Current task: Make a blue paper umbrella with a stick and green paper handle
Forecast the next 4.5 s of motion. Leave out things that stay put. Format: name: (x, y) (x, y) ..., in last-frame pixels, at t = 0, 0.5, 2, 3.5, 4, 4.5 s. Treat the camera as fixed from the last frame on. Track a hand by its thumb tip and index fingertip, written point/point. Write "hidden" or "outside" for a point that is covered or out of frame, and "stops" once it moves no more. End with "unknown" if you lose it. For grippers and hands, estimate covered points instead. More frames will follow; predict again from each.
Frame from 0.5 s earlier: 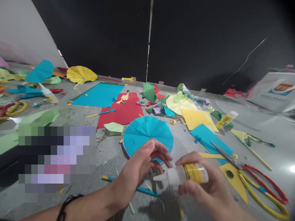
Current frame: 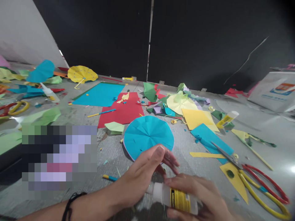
clear glue bottle with yellow label: (174, 198) (175, 195) (178, 197) (183, 155) (181, 152) (184, 155)
left hand: (165, 145)/(177, 166) (166, 156)/(162, 177) (170, 152)/(161, 172) (158, 174)/(158, 178) (160, 176)/(165, 177) (156, 172)/(162, 169)
right hand: (170, 213)/(167, 187) (168, 211)/(167, 183) (171, 209)/(170, 185) (184, 151)/(179, 155) (180, 148)/(176, 153) (186, 150)/(180, 155)

